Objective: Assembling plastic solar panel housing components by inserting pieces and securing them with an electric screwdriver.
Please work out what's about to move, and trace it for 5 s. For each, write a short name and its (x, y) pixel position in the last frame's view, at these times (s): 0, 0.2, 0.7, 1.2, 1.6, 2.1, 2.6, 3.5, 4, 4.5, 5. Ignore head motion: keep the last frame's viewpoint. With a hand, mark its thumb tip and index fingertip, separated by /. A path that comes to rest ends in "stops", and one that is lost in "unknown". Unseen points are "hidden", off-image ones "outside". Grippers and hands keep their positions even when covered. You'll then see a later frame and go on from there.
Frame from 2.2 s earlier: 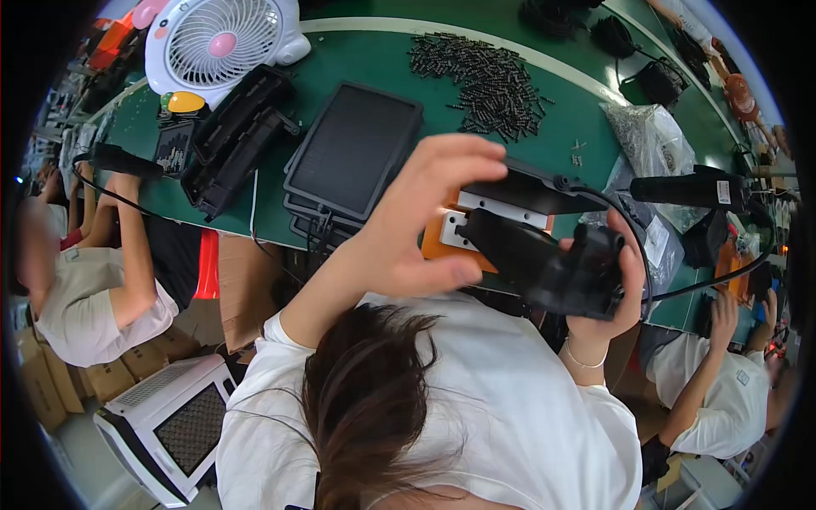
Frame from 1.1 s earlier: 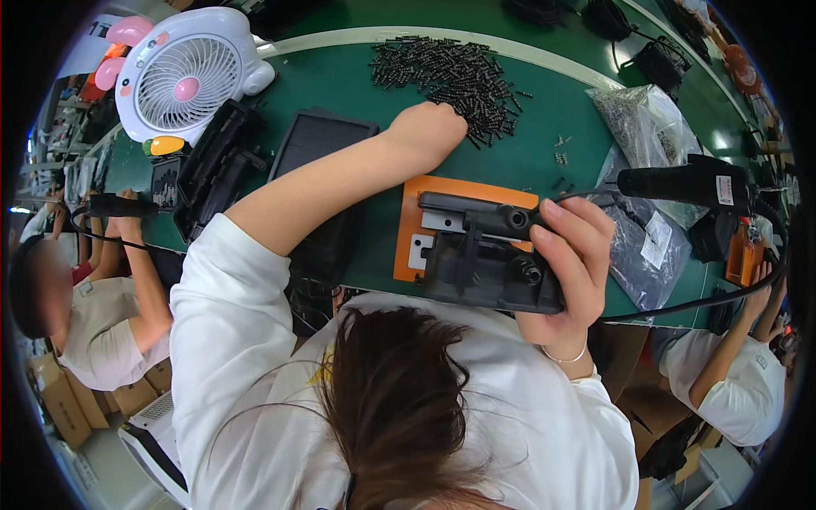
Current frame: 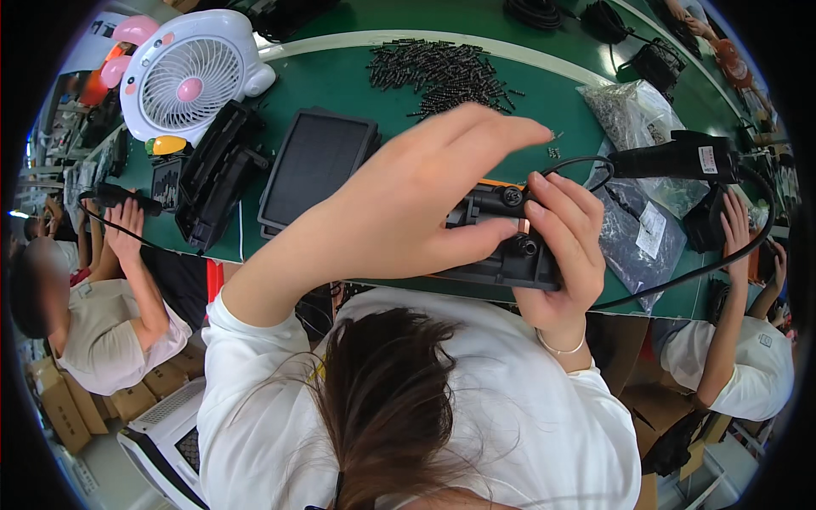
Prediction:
black electric screwdriver: (673, 159) (673, 159) (673, 159) (673, 159) (673, 159) (673, 159) (673, 159) (709, 156) (713, 119) outside (772, 245)
black plastic housing: (500, 259) (496, 254) (499, 249) (494, 250) (502, 256) (522, 254) (507, 243) (505, 240) (516, 234) (519, 236) (497, 239)
black solar panel with cable: (491, 198) (482, 197) (483, 196) (479, 195) (483, 202) (530, 219) (507, 205) (494, 193) (493, 192) (509, 188) (489, 187)
left hand: (502, 209)/(534, 153) (491, 222)/(504, 150) (490, 210)/(507, 153) (495, 212)/(499, 155) (494, 224)/(490, 163) (506, 239)/(489, 178) (498, 240)/(494, 181) (498, 206)/(478, 171) (506, 206)/(484, 173) (523, 197)/(498, 166) (464, 171)/(456, 146)
right hand: (512, 254)/(524, 204) (514, 250)/(524, 198) (653, 263)/(671, 219) (532, 244)/(538, 201) (545, 266)/(545, 214) (578, 287)/(567, 253) (632, 239)/(639, 207) unknown

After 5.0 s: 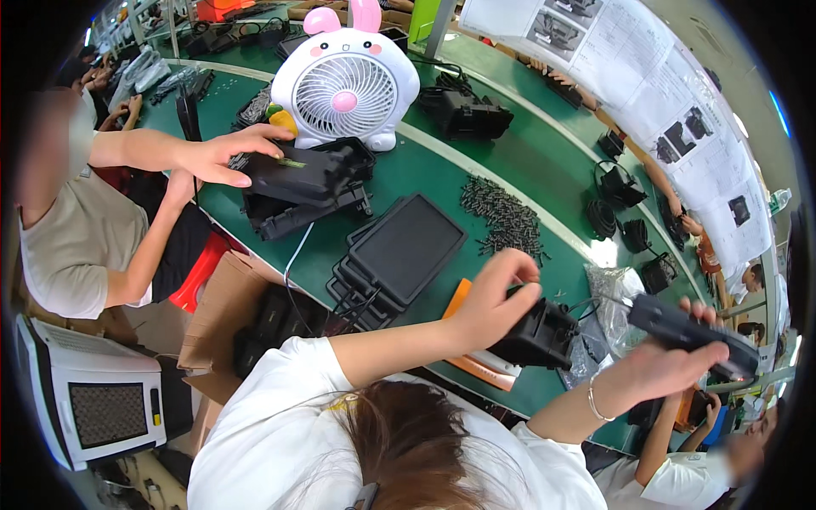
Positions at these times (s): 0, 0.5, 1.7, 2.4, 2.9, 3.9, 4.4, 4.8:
black electric screwdriver: (689, 335) (645, 329) stops
black plastic housing: (535, 338) (558, 417) (521, 107) hidden hidden hidden hidden hidden
black solar panel with cable: (542, 306) (578, 365) (530, 89) hidden hidden hidden hidden hidden
black plastic housing: (296, 172) (296, 172) (296, 172) (296, 172) (313, 136) (510, 326) (523, 337) (524, 335)
black solar panel with cable: (407, 247) (407, 247) (407, 247) (520, 278) (520, 306) (550, 311) (536, 310) (522, 307)
left hand: (532, 291)/(532, 276) (541, 390)/(554, 374) (371, 275)/(359, 272) (432, 295)/(445, 265) (297, 133)/(286, 125) (495, 302)/(496, 306) (511, 285)/(522, 280) (496, 250)/(500, 245)
right hand: (723, 350)/(712, 316) (603, 346)/(592, 336) (542, 116)/(519, 118) (558, 308)/(588, 288) (540, 324)/(563, 312) (640, 404)/(635, 301) (547, 365)/(565, 322) (545, 366)/(561, 323)

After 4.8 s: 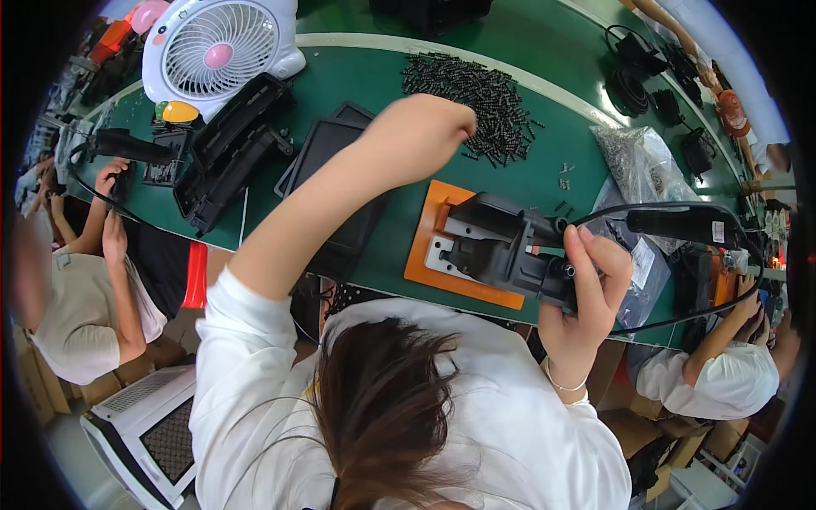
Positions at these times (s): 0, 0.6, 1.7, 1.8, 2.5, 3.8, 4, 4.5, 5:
black electric screwdriver: (682, 226) (682, 226) (744, 246) (732, 237) (715, 212) (738, 217) (741, 245) (677, 240) (677, 240)
black plastic housing: (510, 259) (532, 271) (536, 267) (533, 266) (535, 266) (535, 261) (532, 262) (537, 324) (468, 342)
black solar panel with cable: (504, 214) (562, 237) (526, 217) (523, 217) (527, 217) (531, 215) (544, 225) (561, 266) (620, 283)
left hand: (460, 137)/(466, 129) (555, 207)/(566, 198) (532, 231)/(564, 172) (529, 232)/(559, 171) (536, 236)/(550, 181) (543, 226)/(535, 204) (504, 198)/(500, 176) (508, 279)/(525, 260) (401, 272)/(420, 264)
right hand: (556, 284)/(564, 230) (547, 302)/(594, 248) unknown

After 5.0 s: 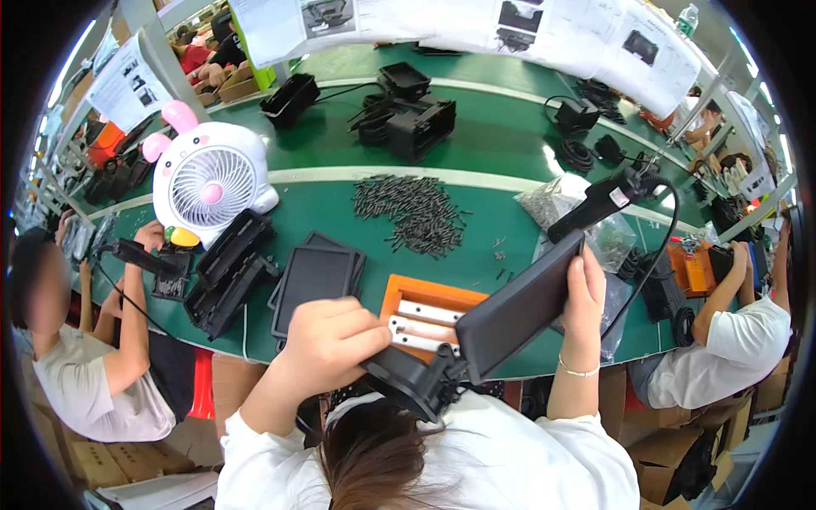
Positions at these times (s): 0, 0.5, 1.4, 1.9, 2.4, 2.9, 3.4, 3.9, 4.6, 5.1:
black electric screwdriver: (602, 204) (602, 204) (573, 271) (572, 271) (557, 232) stops
black plastic housing: (411, 379) (406, 351) (403, 311) (403, 311) (459, 416) (445, 400) (360, 208) (338, 139) hidden hidden
black solar panel with cable: (520, 306) (395, 310) (398, 280) (398, 282) (457, 374) (494, 298) (349, 168) (324, 118) hidden hidden
black plastic housing: (236, 291) (236, 291) (236, 291) (236, 291) (236, 291) (236, 291) (236, 291) (236, 291) (243, 288) (354, 289)
black solar panel with cable: (315, 283) (315, 283) (315, 283) (315, 283) (315, 283) (315, 283) (315, 283) (324, 292) (454, 285) (460, 299)
left hand: (363, 346)/(371, 335) (373, 342)/(374, 322) (445, 322)/(441, 316) (446, 320)/(440, 316) (488, 411)/(497, 404) (417, 353)/(417, 352) (315, 199)/(297, 190) (328, 366)/(321, 365) (239, 304)/(227, 291) (342, 342)/(338, 332)
right hand: (576, 254)/(559, 241) (571, 276)/(603, 268) (603, 274)/(606, 210) (583, 242)/(604, 236) (553, 277)/(538, 269) (528, 218)/(507, 203) (405, 186)/(412, 171) (338, 198)/(325, 183) (477, 295)/(480, 266) (449, 370)/(458, 235)

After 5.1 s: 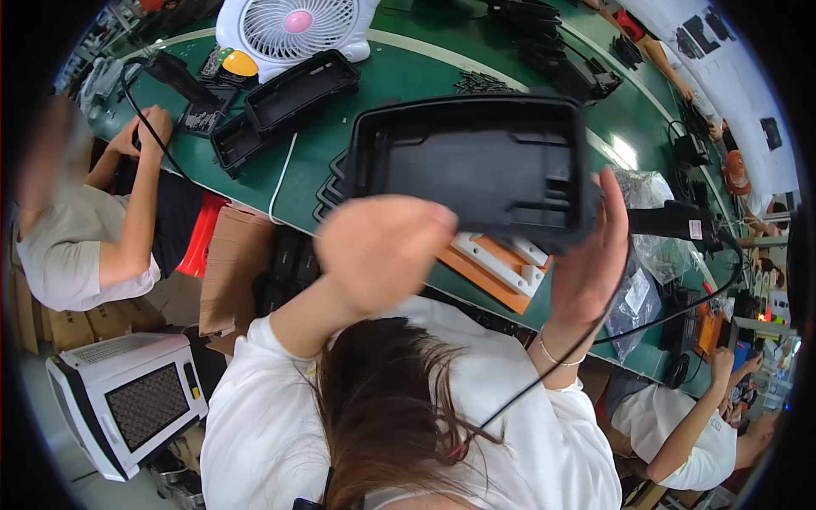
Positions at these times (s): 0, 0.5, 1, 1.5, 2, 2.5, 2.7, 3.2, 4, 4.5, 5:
black electric screwdriver: (669, 222) (669, 222) (669, 222) (669, 222) (669, 222) (669, 222) (669, 222) (685, 216) (671, 179) (643, 153) (693, 144)
black plastic housing: (469, 172) (547, 261) (542, 247) (542, 233) (557, 245) (552, 245) (550, 253) (545, 252) (558, 253) stops
black solar panel with cable: (580, 236) (537, 208) (548, 213) (548, 201) (578, 209) (558, 205) (552, 210) (548, 209) (555, 208) stops
left hand: (429, 229)/(437, 215) (480, 204)/(486, 195) (520, 193)/(529, 184) (474, 138)/(482, 129) (582, 211)/(595, 207) (566, 220)/(594, 187) (556, 223)/(575, 196) (552, 222)/(563, 198) (565, 229)/(563, 204) (568, 233)/(565, 210) (575, 228)/(561, 209)
right hand: (591, 311)/(602, 173) (586, 287)/(612, 246) (573, 280)/(585, 231) (573, 258)/(587, 230) (668, 285)/(675, 230) (671, 328)/(690, 311) (704, 336)/(723, 330) (674, 194)/(691, 206) unknown

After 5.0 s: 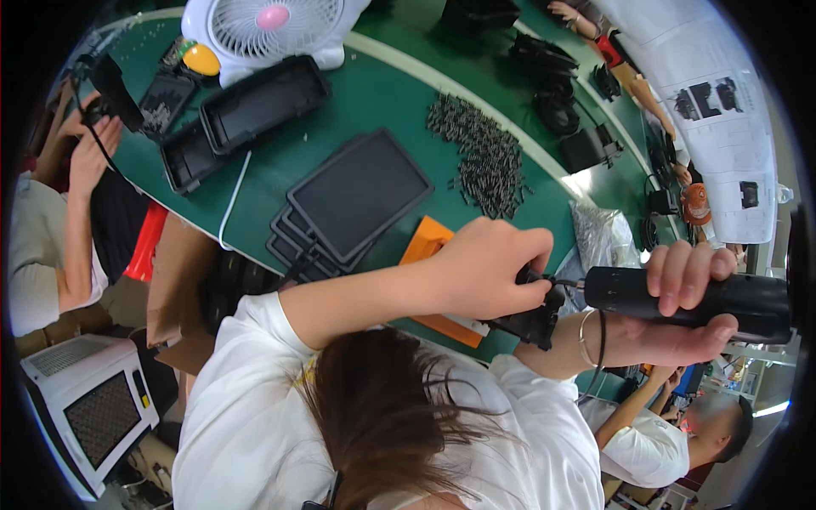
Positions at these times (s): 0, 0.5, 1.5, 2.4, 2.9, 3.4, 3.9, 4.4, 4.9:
black electric screwdriver: (689, 300) (695, 325) (665, 283) stops
black plastic housing: (525, 315) (504, 304) (454, 361) (531, 57) (529, 33) stops
black solar panel with cable: (529, 278) (519, 257) (577, 325) (551, 44) (556, 42) (565, 41) (578, 38) stops
black solar panel with cable: (360, 194) (360, 194) (360, 194) (360, 194) (360, 194) (360, 194) (360, 194) (358, 195) (439, 220)
left hand: (539, 289)/(528, 268) (524, 262)/(513, 248) (424, 316)/(459, 310) (449, 486)/(544, 482) unknown
right hand: (732, 349)/(722, 258) (719, 304)/(711, 276) (629, 270)/(611, 256) (576, 94)/(564, 87) (610, 36)/(568, 17) (586, 419)/(573, 376) (582, 447)/(580, 423) outside (453, 269)/(469, 245)

